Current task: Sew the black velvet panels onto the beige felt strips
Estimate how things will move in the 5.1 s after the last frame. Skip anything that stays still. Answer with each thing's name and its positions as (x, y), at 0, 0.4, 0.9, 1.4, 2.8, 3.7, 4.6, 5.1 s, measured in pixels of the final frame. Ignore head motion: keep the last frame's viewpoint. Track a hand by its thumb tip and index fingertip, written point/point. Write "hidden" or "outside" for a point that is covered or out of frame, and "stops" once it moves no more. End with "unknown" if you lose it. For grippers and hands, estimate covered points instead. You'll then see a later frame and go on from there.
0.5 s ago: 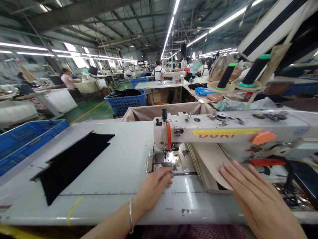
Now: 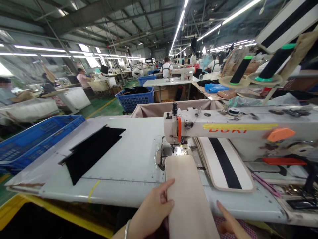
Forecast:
beige felt strip: (188, 199) (179, 196) (177, 190) (173, 181) (176, 191) (187, 198) (186, 186) (186, 185)
black velvet panel: (92, 154) (92, 154) (92, 154) (90, 148) (132, 186) (156, 192) (155, 183) (156, 179)
left hand: (174, 200)/(176, 181) (178, 175)/(181, 162) (176, 165)/(179, 155) (117, 144)/(119, 141) (151, 137)/(151, 143) (171, 154)/(173, 154) outside/(177, 219) (171, 201)/(181, 184)

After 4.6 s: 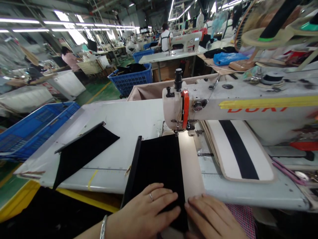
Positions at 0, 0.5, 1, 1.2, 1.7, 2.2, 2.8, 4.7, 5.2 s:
beige felt strip: (192, 179) (192, 177) (188, 157) (188, 152) (186, 145) (184, 138) (184, 136) hidden hidden
black velvet panel: (157, 173) (155, 170) (155, 152) (155, 146) (155, 130) (154, 118) (154, 114) hidden hidden
beige felt strip with black-striped face: (238, 149) (238, 149) (238, 149) (238, 149) (238, 149) (238, 149) (238, 149) (191, 194) (181, 182)
left hand: (168, 235)/(182, 213) (175, 193)/(186, 175) (177, 196)/(184, 185) (175, 187)/(182, 184) (174, 164)/(180, 161) (174, 145)/(177, 145) (172, 139)/(176, 139) (180, 175)/(187, 160) (180, 158)/(185, 146)

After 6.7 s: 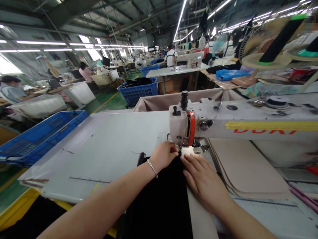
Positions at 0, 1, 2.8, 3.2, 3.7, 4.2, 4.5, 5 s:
beige felt strip with black-striped face: (200, 212) (202, 214) (194, 172) (192, 163) (190, 155) (189, 150) stops
black velvet panel: (161, 199) (167, 200) (161, 164) (161, 150) (160, 138) (160, 128) stops
left hand: (177, 153)/(178, 154) (178, 162)/(183, 156) (180, 211)/(190, 207) (180, 190)/(187, 187) (178, 167)/(184, 166) (176, 151)/(180, 152) stops

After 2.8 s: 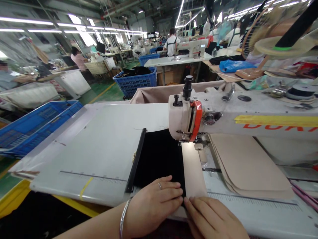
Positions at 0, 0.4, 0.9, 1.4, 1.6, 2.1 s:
beige felt strip with black-striped face: (193, 169) (191, 160) (189, 151) (189, 146) (188, 146) (186, 147)
black velvet panel: (158, 159) (158, 145) (157, 132) (158, 122) stops
left hand: (177, 210)/(187, 205) (178, 187)/(185, 184) (175, 163)/(182, 162) (174, 146)/(179, 147) stops

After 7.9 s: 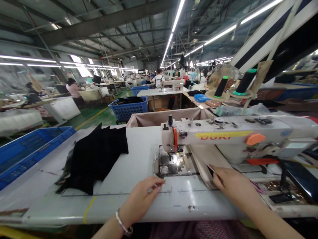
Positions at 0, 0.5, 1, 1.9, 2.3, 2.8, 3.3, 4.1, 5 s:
beige felt strip: (210, 161) (197, 196) (176, 203) (172, 192) (171, 187) (180, 200) (184, 204) (186, 204) (181, 179)
black velvet panel: hidden hidden hidden hidden (99, 151) (152, 197) (154, 205) (158, 201) (156, 189)
left hand: (161, 187)/(166, 184) (192, 203)/(181, 174) (172, 183)/(175, 169) (135, 152)/(134, 148) (100, 147)/(103, 144) (150, 167)/(147, 161) (166, 165)/(167, 164) (168, 161)/(169, 161) (171, 234)/(177, 211)

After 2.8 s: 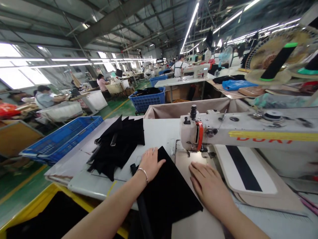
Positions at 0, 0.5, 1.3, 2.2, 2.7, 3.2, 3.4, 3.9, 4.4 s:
beige felt strip: (199, 206) (205, 214) (208, 214) (203, 185) (204, 191) (202, 181) (199, 174) (197, 164) (197, 158)
black velvet panel: (166, 193) (168, 203) (174, 200) (172, 187) (171, 185) (170, 174) (170, 165) (170, 152) (170, 141)
left hand: (165, 161)/(162, 155) (183, 162)/(184, 161) (186, 158)/(187, 159) outside/(196, 220) (182, 224)/(195, 203) (189, 210)/(197, 196) (187, 211)/(195, 207) (186, 186)/(192, 184) (185, 167)/(190, 166)
right hand: (194, 179)/(189, 168) (193, 178)/(191, 164) (191, 179)/(190, 163) (200, 226)/(197, 204) unknown

